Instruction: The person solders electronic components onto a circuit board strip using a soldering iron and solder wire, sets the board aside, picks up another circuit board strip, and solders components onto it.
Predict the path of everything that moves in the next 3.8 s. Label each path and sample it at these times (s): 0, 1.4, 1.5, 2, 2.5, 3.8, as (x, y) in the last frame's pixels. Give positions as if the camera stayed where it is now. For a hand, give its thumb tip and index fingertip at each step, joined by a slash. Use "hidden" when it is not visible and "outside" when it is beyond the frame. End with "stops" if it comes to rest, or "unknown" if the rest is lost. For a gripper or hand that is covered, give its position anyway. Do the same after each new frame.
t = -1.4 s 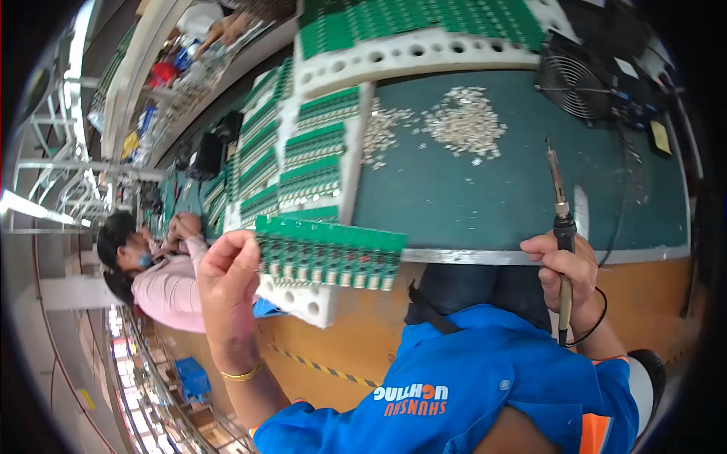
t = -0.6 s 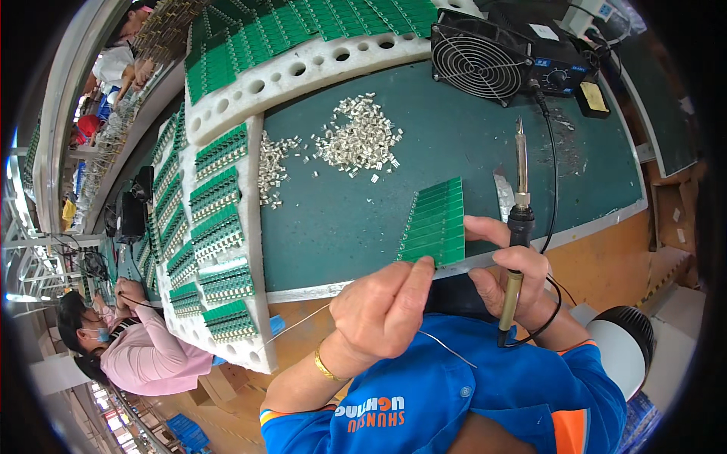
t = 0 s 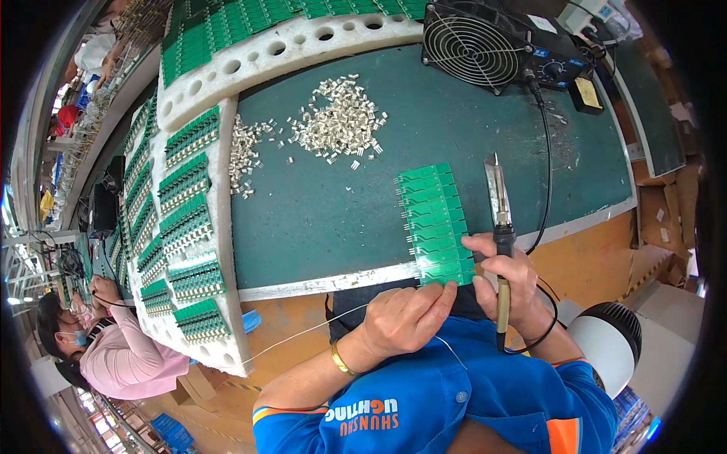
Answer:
green circuit board strip: (435, 225) (447, 216) stops
soldering iron: (503, 241) (527, 259) (521, 263) (498, 247) (505, 214) (493, 216)
solder wire: (363, 306) (420, 314) (470, 303) (456, 295) (447, 281) (374, 210)
left hand: (437, 297)/(452, 281) (405, 333)/(429, 346) (456, 315)/(470, 324) (442, 303)/(454, 299) (434, 296)/(444, 294) (368, 217)/(365, 225)
right hand: (469, 276)/(487, 261) (472, 320)/(504, 295) (467, 324)/(498, 300) (460, 287)/(476, 278) (469, 260)/(487, 250) (478, 215)/(483, 205)

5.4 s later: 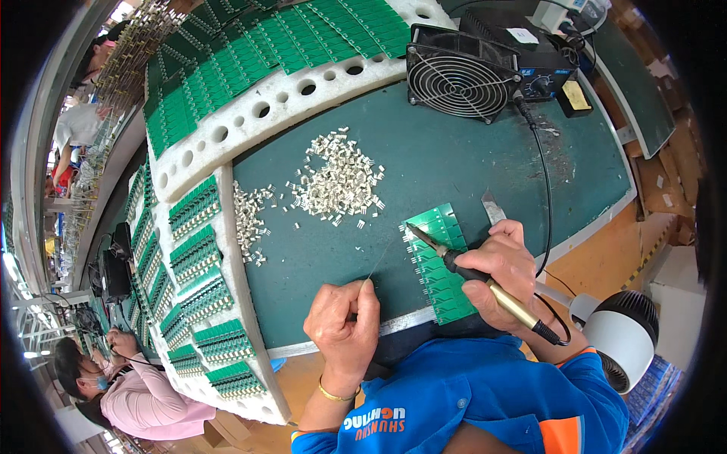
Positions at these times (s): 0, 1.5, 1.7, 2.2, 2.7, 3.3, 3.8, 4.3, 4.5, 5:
soldering iron: (473, 271) (479, 284) (478, 284) (474, 284) (473, 283) (473, 284) (472, 289) (472, 290) (472, 291) (480, 294)
solder wire: (370, 275) (372, 281) (373, 282) (375, 282) (377, 280) (381, 279) (383, 281) (384, 280) (384, 280) (384, 286)
left hand: (366, 284)/(366, 287) (366, 288)/(367, 294) (368, 287)/(368, 295) (370, 289)/(372, 292) (375, 287)/(374, 294) (377, 286)/(376, 291) (380, 288)/(379, 293) (380, 287)/(380, 292) (379, 287)/(379, 292) (379, 293)/(379, 298)
right hand: (456, 291)/(463, 263) (466, 311)/(474, 277) (465, 311)/(472, 279) (463, 305)/(467, 279) (464, 307)/(466, 279) (464, 308)/(466, 279) (461, 315)/(466, 284) unknown

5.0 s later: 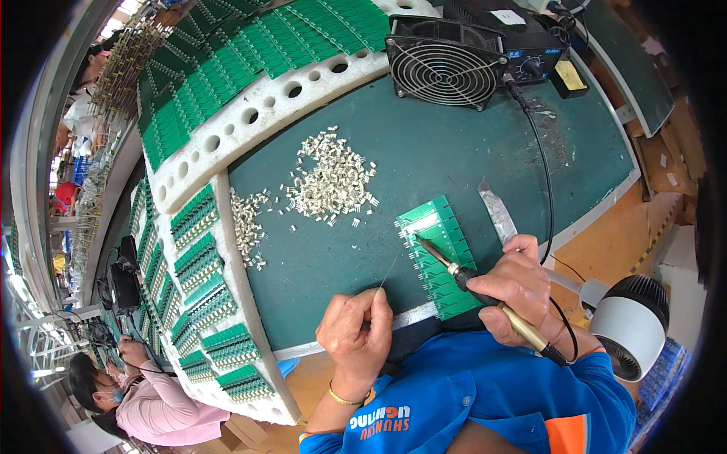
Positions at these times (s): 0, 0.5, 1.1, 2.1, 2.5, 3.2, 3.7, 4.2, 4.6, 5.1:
solder wire: (383, 284) (386, 282) (389, 279) (392, 282) (392, 281) (396, 278) (397, 280) stops
left hand: (378, 291)/(378, 296) (383, 288)/(382, 292) (386, 287)/(386, 290) (388, 289)/(389, 294) (388, 288)/(389, 292) (392, 285)/(392, 290) (392, 287)/(393, 293) stops

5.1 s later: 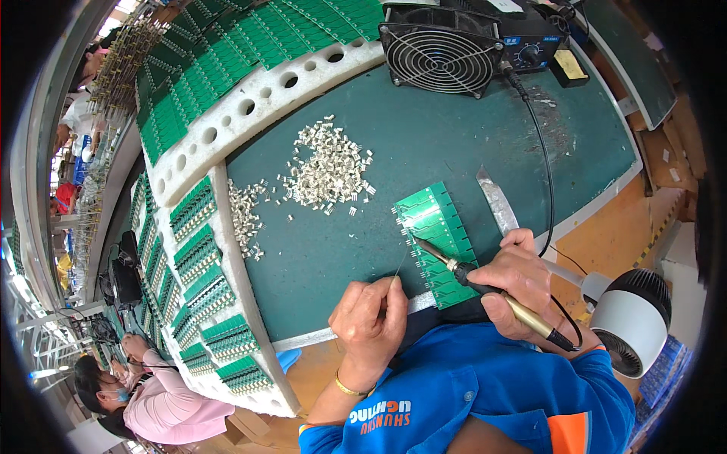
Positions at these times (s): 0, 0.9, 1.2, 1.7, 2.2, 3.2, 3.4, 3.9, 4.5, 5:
soldering iron: (480, 283) (479, 286) (480, 289) (481, 293) stops
left hand: (394, 280)/(394, 282) (400, 277)/(398, 282) (401, 279)/(400, 283) (402, 281)/(401, 283) (401, 280)/(401, 284) (402, 282)/(399, 286) (404, 282)/(401, 286) (406, 280)/(406, 284) stops
right hand: (476, 303)/(476, 279) (473, 307)/(475, 279) (474, 310)/(476, 283) (473, 315)/(475, 287) (469, 318)/(474, 289) (483, 315)/(482, 289) stops

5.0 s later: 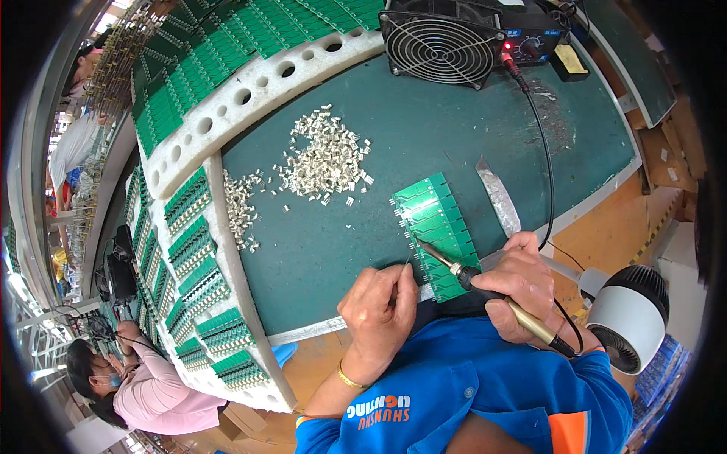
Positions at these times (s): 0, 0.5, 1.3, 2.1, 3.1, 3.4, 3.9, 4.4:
soldering iron: (484, 288) (483, 292) (482, 296) (481, 300) (492, 298) (495, 297) (490, 296) (488, 296)
solder wire: (409, 260) (411, 263) (413, 262) (412, 261) (395, 265) (400, 273) (408, 276) (411, 276)
left hand: (407, 267)/(405, 272) (410, 270)/(409, 274) (409, 270)/(409, 275) (408, 269)/(407, 274) (396, 277)/(395, 267) (398, 281)/(394, 280) (406, 282)/(401, 286) (409, 283)/(406, 287)
right hand: (479, 306)/(478, 281) (480, 312)/(480, 286) (477, 318)/(480, 290) (474, 321)/(479, 296) unknown

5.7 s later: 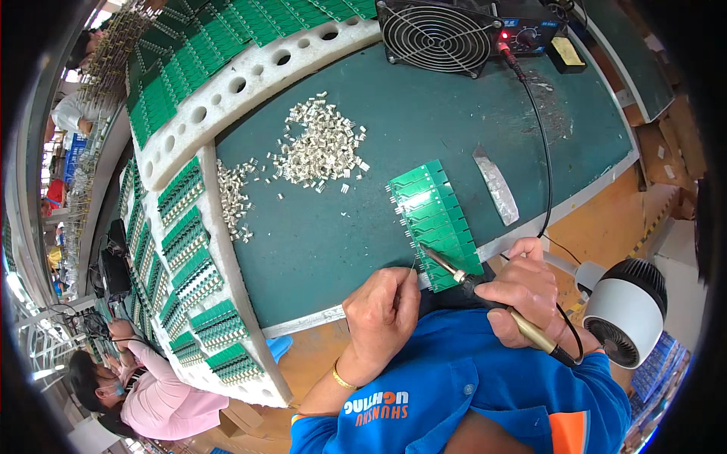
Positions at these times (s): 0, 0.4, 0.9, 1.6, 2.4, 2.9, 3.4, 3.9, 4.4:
right hand: (479, 315)/(481, 290) (476, 322)/(481, 293) (473, 327)/(478, 297) (474, 325)/(479, 295) (483, 327)/(487, 299) (493, 319)/(491, 296) (493, 317)/(489, 294) (490, 315)/(487, 293) (485, 316)/(485, 295)

